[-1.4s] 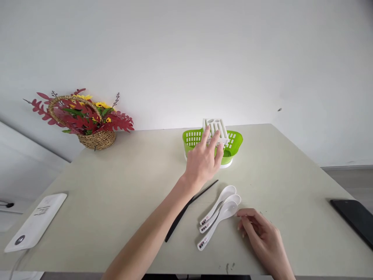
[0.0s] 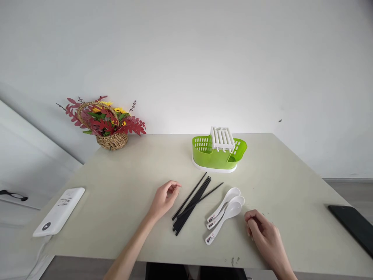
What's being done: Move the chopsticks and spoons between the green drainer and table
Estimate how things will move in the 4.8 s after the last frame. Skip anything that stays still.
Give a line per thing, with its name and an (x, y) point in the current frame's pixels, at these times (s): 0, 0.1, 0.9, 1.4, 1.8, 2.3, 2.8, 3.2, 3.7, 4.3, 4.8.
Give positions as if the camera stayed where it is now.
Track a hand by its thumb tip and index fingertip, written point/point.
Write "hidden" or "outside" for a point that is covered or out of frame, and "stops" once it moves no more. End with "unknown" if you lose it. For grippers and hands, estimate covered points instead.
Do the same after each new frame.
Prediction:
pair of black chopsticks: (194, 199) (194, 199) (194, 198) (194, 195) (192, 191) (181, 188) (183, 191) stops
left hand: (180, 188)/(182, 189) (180, 192)/(182, 193) (185, 210)/(181, 212) (182, 203)/(180, 208) (171, 196)/(172, 204) (161, 199)/(161, 204) (167, 201)/(163, 204) (158, 214)/(153, 197) (157, 218)/(153, 196) (162, 208)/(162, 185) (178, 205)/(176, 181)
right hand: (249, 220)/(247, 226) (249, 220)/(246, 226) (247, 218)/(244, 224) (246, 217)/(243, 222) (246, 216)/(243, 221) (246, 216)/(242, 221) (244, 214)/(239, 220) (244, 215)/(240, 221) (246, 213)/(243, 215) (240, 211)/(245, 193) (251, 209)/(252, 187)

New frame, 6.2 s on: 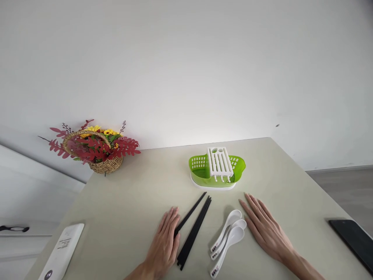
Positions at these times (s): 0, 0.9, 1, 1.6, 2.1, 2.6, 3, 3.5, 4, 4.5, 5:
pair of black chopsticks: (188, 216) (187, 218) (187, 218) (189, 217) (190, 230) (234, 268) (235, 269) (244, 272) (274, 220) (217, 158) (209, 155)
left hand: (177, 235)/(182, 217) (176, 233)/(176, 234) (177, 233)/(176, 235) (181, 234)/(181, 228) (178, 259)/(183, 253) outside outside outside (173, 206)/(170, 201) (170, 193)/(167, 184) (169, 194)/(167, 185)
right hand: (248, 220)/(241, 201) (248, 220)/(242, 202) (249, 220)/(242, 202) (252, 222)/(245, 204) (263, 229)/(254, 214) (241, 253)/(231, 258) (245, 256)/(233, 256) (258, 266)/(242, 265) (286, 223)/(259, 221) (218, 152)/(215, 158) (208, 146)/(207, 153)

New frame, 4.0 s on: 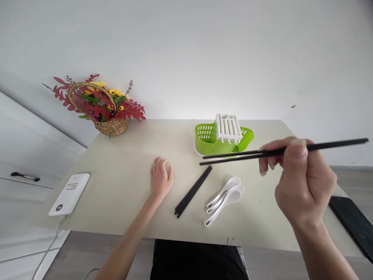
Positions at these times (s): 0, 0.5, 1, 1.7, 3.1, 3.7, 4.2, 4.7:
pair of black chopsticks: (280, 152) (224, 111) (214, 119) stops
pair of black chopsticks: (193, 190) (193, 190) (193, 190) (193, 190) (193, 190) (193, 190) (193, 190) (191, 182)
left hand: (171, 167)/(169, 162) (170, 157)/(167, 150) (168, 157)/(167, 151) (168, 157)/(167, 150) (177, 170)/(175, 159) (188, 197)/(187, 179) (187, 195)/(187, 180) (181, 190)/(182, 182)
right hand: (297, 143)/(264, 153) (228, 98)/(222, 113) (215, 107)/(213, 117) (210, 108)/(210, 118) (259, 199)/(254, 198) stops

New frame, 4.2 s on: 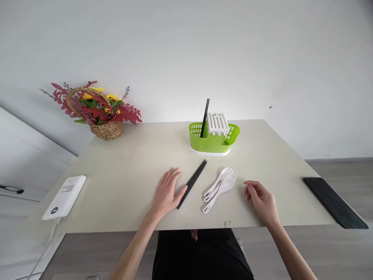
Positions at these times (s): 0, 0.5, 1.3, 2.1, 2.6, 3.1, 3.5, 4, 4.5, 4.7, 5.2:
pair of black chopsticks: (191, 183) (188, 176) (181, 174) (180, 173) (182, 172) (183, 170) (187, 174) (198, 184) (195, 173) (194, 169) (195, 175)
left hand: (185, 187)/(184, 174) (179, 182)/(179, 176) (174, 179)/(171, 180) (173, 179)/(168, 180) (173, 177)/(172, 179) (178, 174)/(176, 180) (179, 178)/(179, 182) (200, 189)/(198, 195) unknown
right hand: (249, 185)/(244, 185) (248, 184)/(244, 185) (247, 185)/(243, 185) (245, 185)/(243, 185) (246, 184)/(243, 185) (246, 184)/(242, 185) (246, 184)/(242, 185) (244, 182)/(240, 184) (203, 191)/(197, 196) (201, 190)/(193, 202) (209, 195)/(201, 208)

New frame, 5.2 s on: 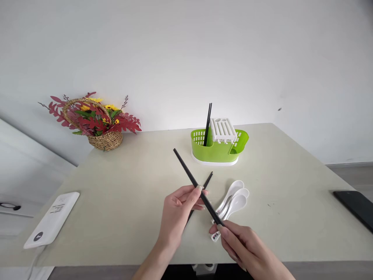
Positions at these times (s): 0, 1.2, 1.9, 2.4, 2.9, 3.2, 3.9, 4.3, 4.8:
pair of black chopsticks: (200, 192) (176, 104) (200, 125) (204, 126) stops
pair of black chopsticks: (198, 198) (198, 198) (198, 198) (198, 198) (198, 198) (198, 198) (194, 201) (189, 178) (189, 176)
left hand: (201, 187)/(203, 191) (173, 85)/(167, 91) (206, 114)/(201, 117) (201, 116)/(199, 117) (188, 154)/(186, 157) (202, 184)/(196, 185) (200, 195)/(199, 188) (194, 179)/(195, 177) (195, 177)/(194, 177)
right hand: (220, 224)/(210, 238) (287, 192)/(277, 192) (271, 195)/(263, 194) (270, 195)/(263, 194) (268, 197)/(263, 196) stops

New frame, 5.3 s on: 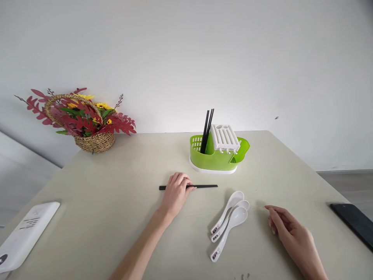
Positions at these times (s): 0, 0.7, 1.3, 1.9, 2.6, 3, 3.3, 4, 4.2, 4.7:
pair of black chopsticks: (189, 187) (189, 187) (190, 187) (192, 186) (198, 191) (195, 185) (195, 180) (218, 117) (208, 118) (200, 135)
left hand: (194, 186)/(193, 187) (194, 187)/(193, 188) (195, 188)/(194, 188) (196, 186)/(194, 186) (201, 192)/(200, 191) (195, 186)/(195, 185) (190, 181)/(191, 182) (186, 177)/(182, 173) (188, 180)/(186, 178) (187, 179)/(187, 181)
right hand: (270, 212)/(265, 208) (270, 212)/(265, 208) (270, 212)/(266, 209) (270, 212)/(266, 209) (259, 205)/(253, 200) (213, 186)/(214, 174) (206, 174)/(205, 181) (244, 99)/(234, 112) (228, 96)/(222, 108) (201, 121)/(203, 128)

